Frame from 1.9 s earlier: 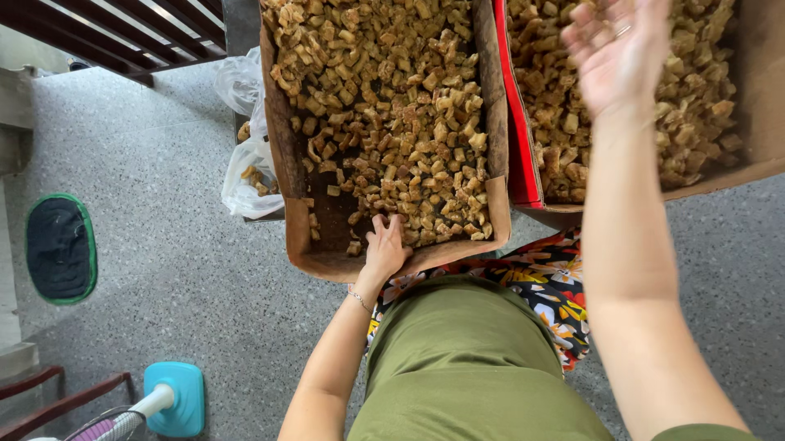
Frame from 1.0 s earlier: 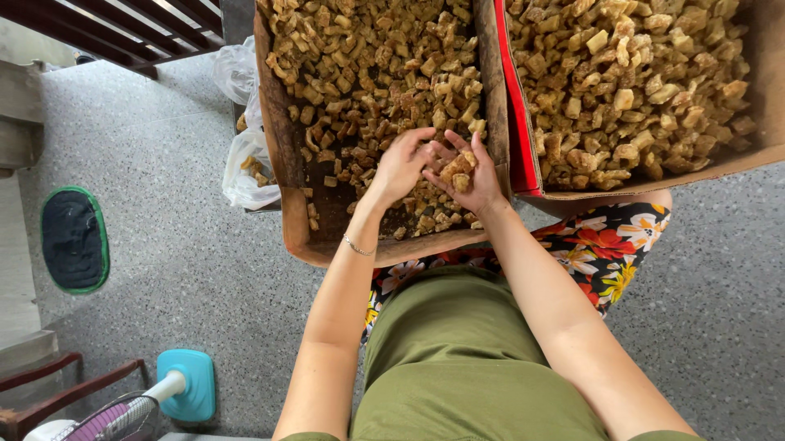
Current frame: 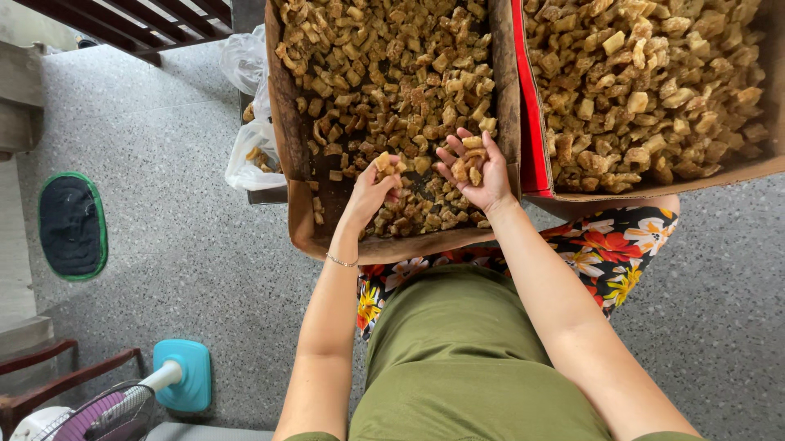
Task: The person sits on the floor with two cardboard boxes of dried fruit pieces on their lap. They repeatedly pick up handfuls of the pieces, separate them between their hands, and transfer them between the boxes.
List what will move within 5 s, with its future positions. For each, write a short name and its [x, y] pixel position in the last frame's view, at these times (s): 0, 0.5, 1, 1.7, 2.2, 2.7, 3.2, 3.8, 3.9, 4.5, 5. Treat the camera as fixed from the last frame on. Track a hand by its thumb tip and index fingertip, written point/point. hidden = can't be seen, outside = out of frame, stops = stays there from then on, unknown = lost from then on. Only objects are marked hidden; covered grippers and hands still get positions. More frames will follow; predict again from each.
handful of dried fruit pieces: [469, 163] [464, 166] [460, 163] [467, 165] [721, 57] hidden hidden hidden hidden hidden hidden
handful of dried fruit pieces: hidden hidden hidden hidden hidden hidden [448, 172] [475, 164] [475, 165] [467, 164] [467, 164]
left hand: [398, 176]/[401, 163] [441, 169]/[455, 142] [439, 170]/[444, 130] [394, 172]/[393, 150] [396, 221]/[371, 184] [413, 219]/[406, 193] [449, 179]/[445, 150] [436, 152]/[427, 115] [426, 162]/[417, 131] [447, 166]/[449, 137] [455, 171]/[457, 124]
right hand: [486, 133]/[462, 130] [493, 131]/[453, 131] [499, 130]/[449, 132] [474, 146]/[463, 128] [747, 29]/[782, 11] [476, 123]/[467, 120] [472, 138]/[443, 148] [501, 137]/[473, 133] [501, 136]/[474, 132] [492, 135]/[458, 131] [486, 133]/[448, 134]

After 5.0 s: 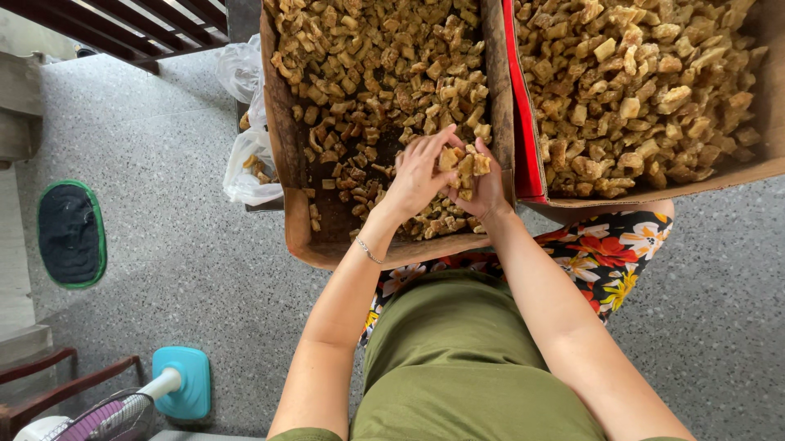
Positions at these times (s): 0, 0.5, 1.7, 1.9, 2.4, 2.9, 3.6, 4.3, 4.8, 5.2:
handful of dried fruit pieces: [464, 168] [461, 178] [457, 169] [461, 166] [489, 143] hidden hidden hidden hidden hidden
left hand: [451, 175]/[452, 129] [462, 156]/[458, 149] [436, 156]/[440, 138] [443, 168]/[448, 128] [386, 199]/[369, 164] [408, 193]/[412, 167] [454, 132]/[441, 101] [436, 152]/[432, 113] [397, 173]/[397, 153] [409, 147]/[419, 145]
right hand: [481, 137]/[445, 138] [472, 137]/[439, 146] [471, 144]/[453, 138] [487, 137]/[452, 136] [498, 122]/[486, 114] [655, 38]/[692, 10] [478, 139]/[457, 146] [494, 139]/[471, 141] [491, 134]/[458, 128] [477, 137]/[452, 130]

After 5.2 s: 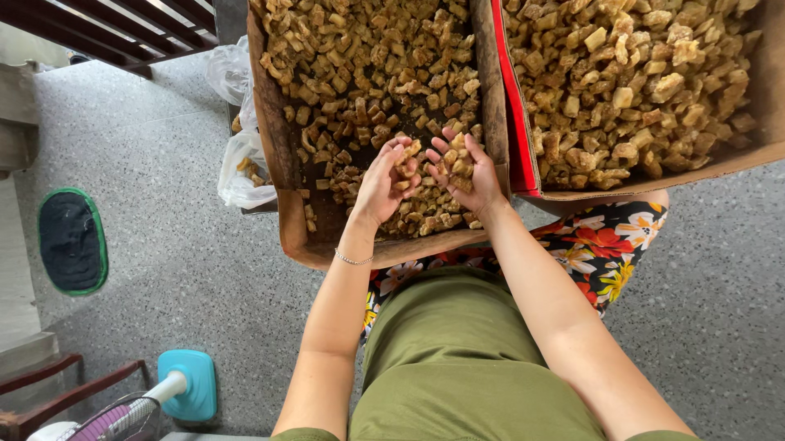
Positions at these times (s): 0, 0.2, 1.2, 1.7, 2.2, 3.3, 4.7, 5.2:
left hand: [401, 147]/[411, 145] [414, 149]/[431, 147] [416, 138]/[422, 133] [450, 169]/[457, 138] [407, 168]/[395, 134] [425, 163]/[424, 137] [444, 136]/[450, 114] [410, 149]/[408, 124]
right hand: [470, 135]/[445, 128] [470, 136]/[446, 131] [470, 135]/[441, 133] [469, 135]/[444, 134] [467, 137]/[461, 128] [475, 135]/[443, 132] stops

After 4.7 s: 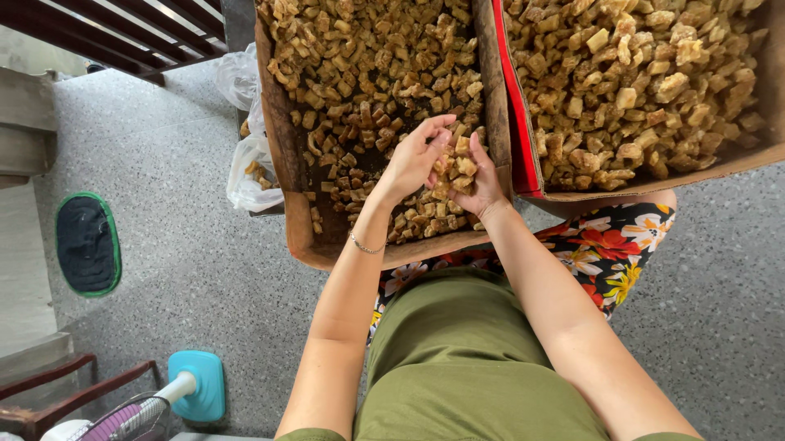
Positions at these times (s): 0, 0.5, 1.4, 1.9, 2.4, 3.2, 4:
handful of dried fruit pieces: [456, 165] [456, 163] [662, 75] hidden hidden hidden hidden
left hand: [449, 136]/[455, 114] [415, 149]/[414, 124] [355, 187]/[319, 156] [411, 201]/[394, 187] [460, 152]/[456, 133] [439, 216]/[444, 191] [455, 141]/[458, 142]
right hand: [476, 134]/[443, 138] [479, 134]/[447, 136] [678, 29]/outside [462, 137]/[458, 133] [488, 130]/[447, 137] [487, 136]/[471, 130] [487, 132]/[445, 137]

